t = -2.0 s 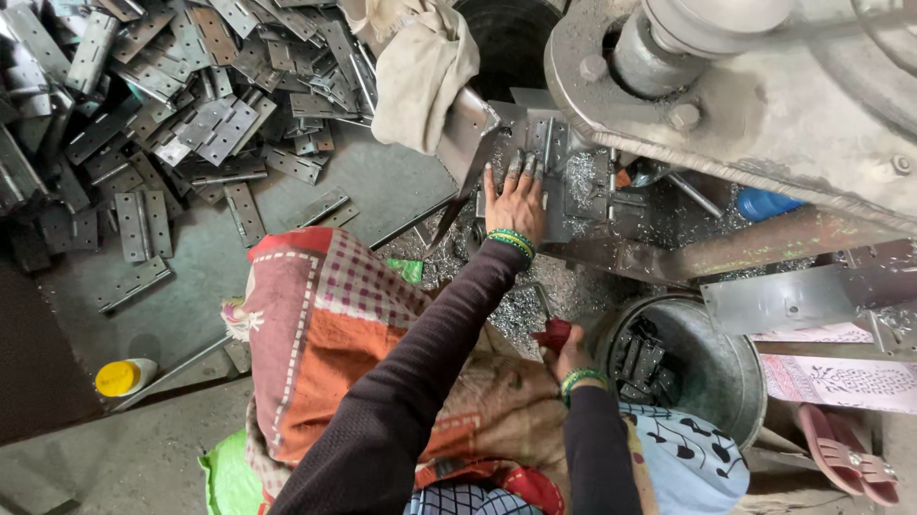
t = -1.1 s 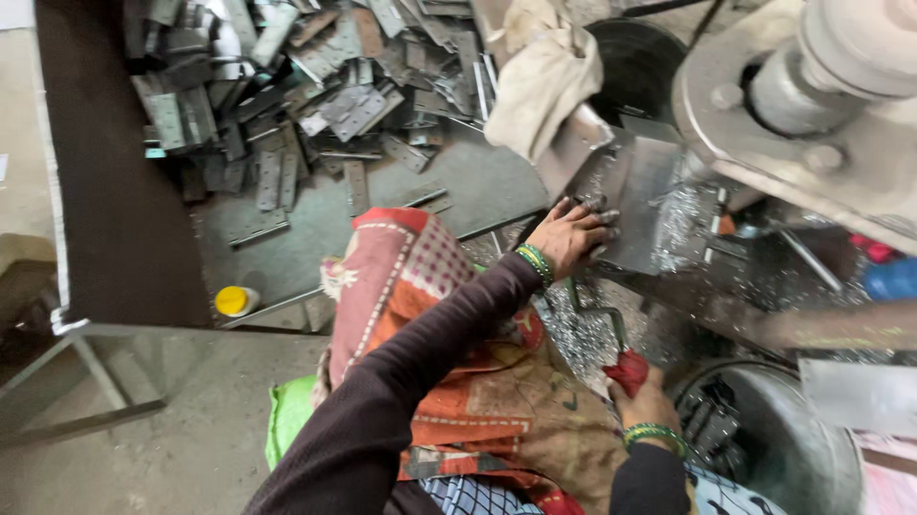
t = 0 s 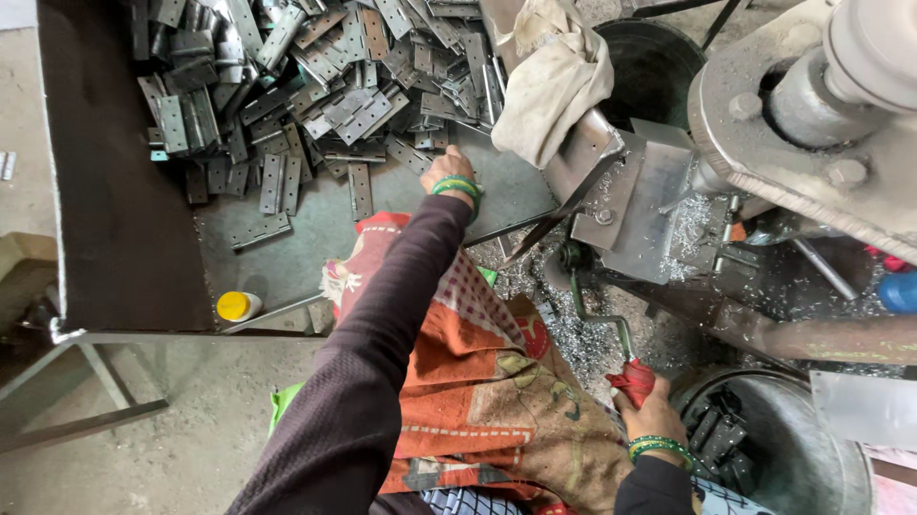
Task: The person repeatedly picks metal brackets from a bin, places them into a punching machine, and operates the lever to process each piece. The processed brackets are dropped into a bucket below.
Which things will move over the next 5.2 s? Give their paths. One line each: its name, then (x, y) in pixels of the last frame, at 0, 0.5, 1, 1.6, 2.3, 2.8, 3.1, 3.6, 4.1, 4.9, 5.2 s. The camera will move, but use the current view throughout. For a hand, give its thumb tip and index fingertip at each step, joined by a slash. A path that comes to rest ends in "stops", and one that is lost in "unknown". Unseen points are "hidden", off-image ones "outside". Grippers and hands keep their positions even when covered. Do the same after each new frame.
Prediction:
steel hinge bracket: hidden (499, 198) (487, 172) (585, 243) (625, 240) (634, 225) (641, 212) (646, 203) (648, 190) stops
left hand: (470, 168)/(454, 159) (509, 203)/(484, 169) (503, 182)/(479, 164) (550, 249)/(548, 249) (632, 274)/(632, 239) (644, 255)/(638, 224) (652, 244)/(643, 215) (636, 235)/(643, 214) (642, 223)/(651, 197) stops
right hand: (614, 391)/(654, 378) (613, 390)/(653, 378) (614, 389)/(653, 378) (616, 392)/(653, 378) (614, 387)/(662, 380) (616, 381)/(650, 376) (639, 377)/(682, 375) (632, 371)/(672, 369) (622, 372)/(658, 372) (639, 371)/(673, 369) (620, 382)/(651, 376)

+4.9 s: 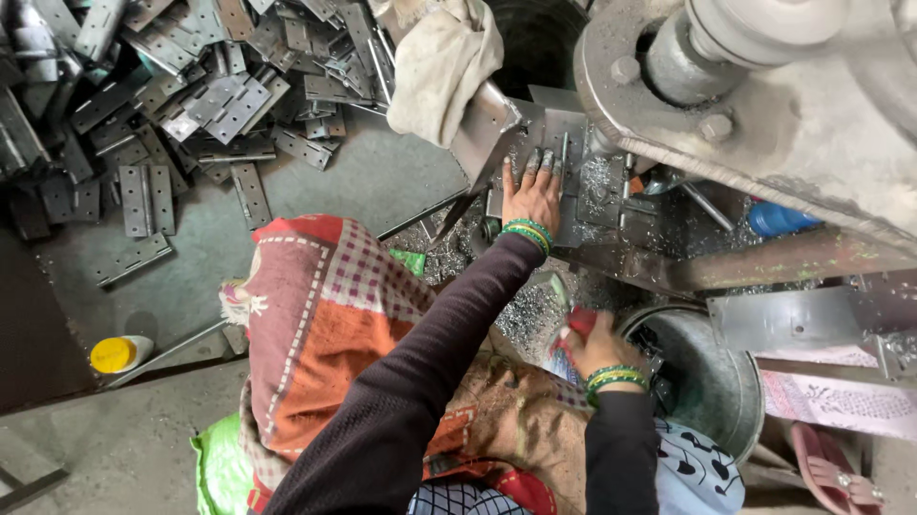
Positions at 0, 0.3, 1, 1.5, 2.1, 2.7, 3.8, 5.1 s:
steel hinge bracket: (550, 162) (553, 162) (542, 232) (567, 199) (539, 206) (544, 192) (550, 165) hidden
left hand: (549, 195)/(554, 166) (549, 194)/(557, 161) (534, 279)/(541, 236) (571, 218)/(569, 204) (552, 239)/(544, 193) (541, 229)/(544, 192) (540, 206)/(549, 178) (538, 228)/(550, 195)
right hand: (568, 333)/(597, 325) (553, 346)/(579, 333) (562, 341)/(599, 323) (549, 358)/(579, 338) (559, 353)/(593, 333) (559, 350)/(592, 328) (544, 350)/(575, 336) (549, 354)/(580, 341)

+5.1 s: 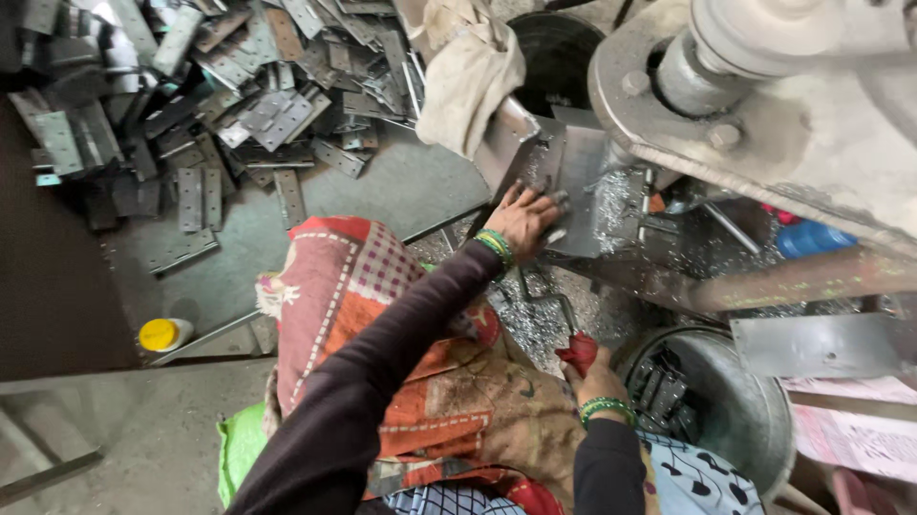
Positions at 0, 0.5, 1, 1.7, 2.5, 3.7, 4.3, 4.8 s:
steel hinge bracket: hidden hidden hidden (427, 153) (421, 175) (411, 149) (484, 207) (550, 217)
left hand: (555, 236)/(568, 205) (411, 138)/(419, 117) (420, 120)/(426, 106) (440, 161)/(419, 146) (435, 183)/(408, 169) (413, 158)/(399, 140) (488, 221)/(480, 197) (560, 274)/(555, 234)

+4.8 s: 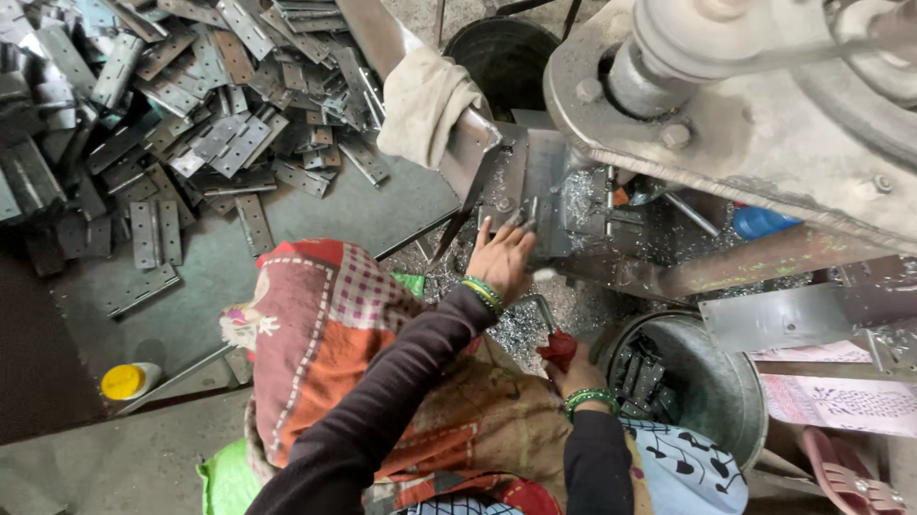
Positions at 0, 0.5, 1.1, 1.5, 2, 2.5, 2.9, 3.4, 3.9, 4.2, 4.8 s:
steel hinge bracket: (520, 222) (531, 203) (529, 206) (529, 202) (534, 192) (533, 190) (535, 178) (535, 172) (536, 163) (536, 195) (566, 244)
left hand: (535, 277)/(527, 238) (546, 233)/(534, 201) (531, 242)/(531, 212) (529, 234)/(531, 207) (534, 220)/(535, 199) (530, 223)/(531, 199) (530, 212)/(539, 179) (532, 200)/(537, 175) (540, 190)/(539, 165) (553, 243)/(535, 200) (552, 249)/(563, 238)
right hand: (547, 363)/(575, 347) (557, 348)/(589, 339) (553, 352)/(582, 343) (557, 354)/(588, 339) (549, 354)/(582, 337) (537, 356)/(567, 341) (560, 349)/(593, 336) (563, 353)/(595, 341) (553, 360)/(577, 345) (558, 355)/(590, 337) (550, 363)/(582, 343)

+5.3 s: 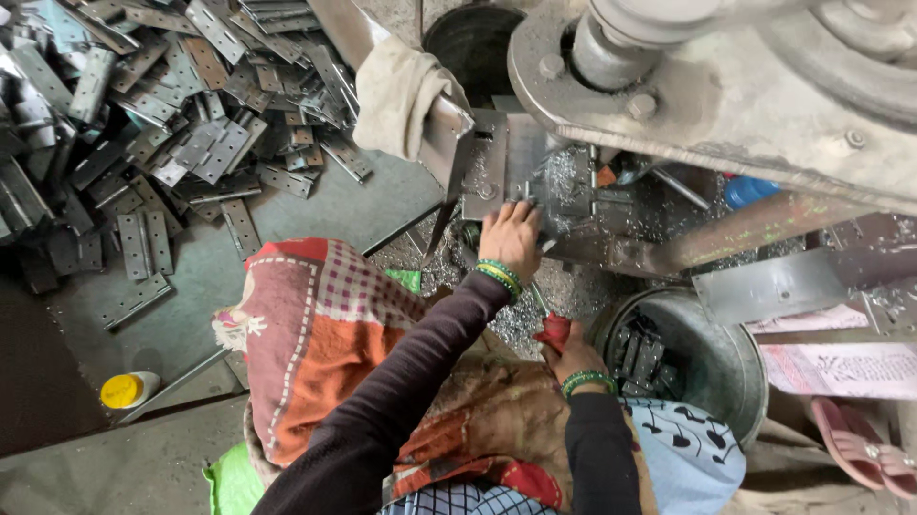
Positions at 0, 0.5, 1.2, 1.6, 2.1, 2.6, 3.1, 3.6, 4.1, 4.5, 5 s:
steel hinge bracket: (521, 209) (514, 187) (513, 187) (511, 186) (514, 180) (513, 175) (512, 174) (512, 175) (514, 169) (511, 176) (509, 177)
left hand: (537, 241)/(532, 207) (527, 225)/(515, 191) (524, 228)/(512, 201) (524, 227)/(514, 199) (523, 224)/(517, 190) (522, 214)/(515, 191) (510, 223)/(513, 198) (515, 219)/(512, 198) (516, 213)/(514, 191) (509, 225)/(510, 197) (509, 228)/(511, 200)

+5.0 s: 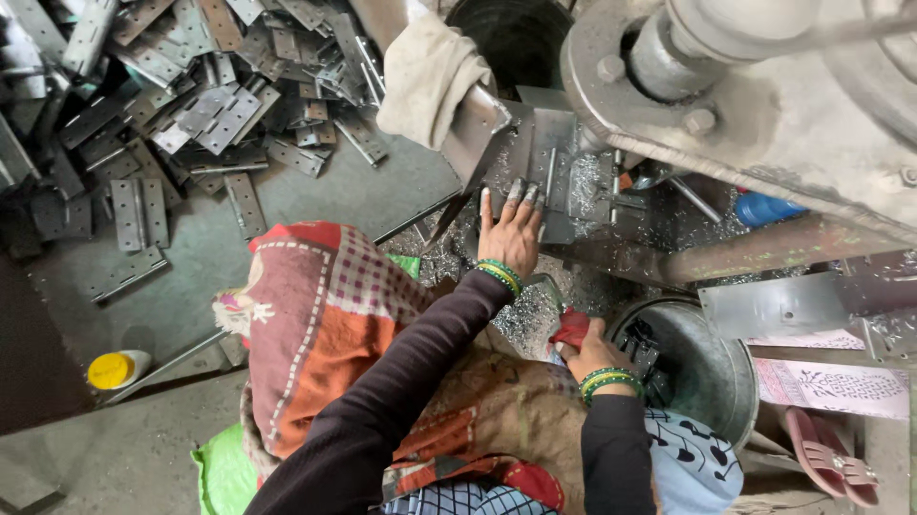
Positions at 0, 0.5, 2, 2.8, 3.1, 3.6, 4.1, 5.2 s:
steel hinge bracket: (537, 177) (537, 182) (536, 174) (540, 160) (539, 161) (539, 159) (544, 145) hidden
left hand: (532, 231)/(537, 201) (530, 240)/(534, 208) (549, 219)/(539, 191) (545, 215)/(541, 184) (535, 218)/(538, 184) (534, 225)/(533, 199) (542, 206)/(541, 177) (431, 179)/(426, 173)
right hand: (564, 348)/(593, 333) (556, 345)/(591, 325) (567, 349)/(599, 331) (547, 343)/(576, 331) (548, 341)/(577, 327) (552, 350)/(574, 331) (544, 341)/(573, 327) (551, 356)/(575, 335)

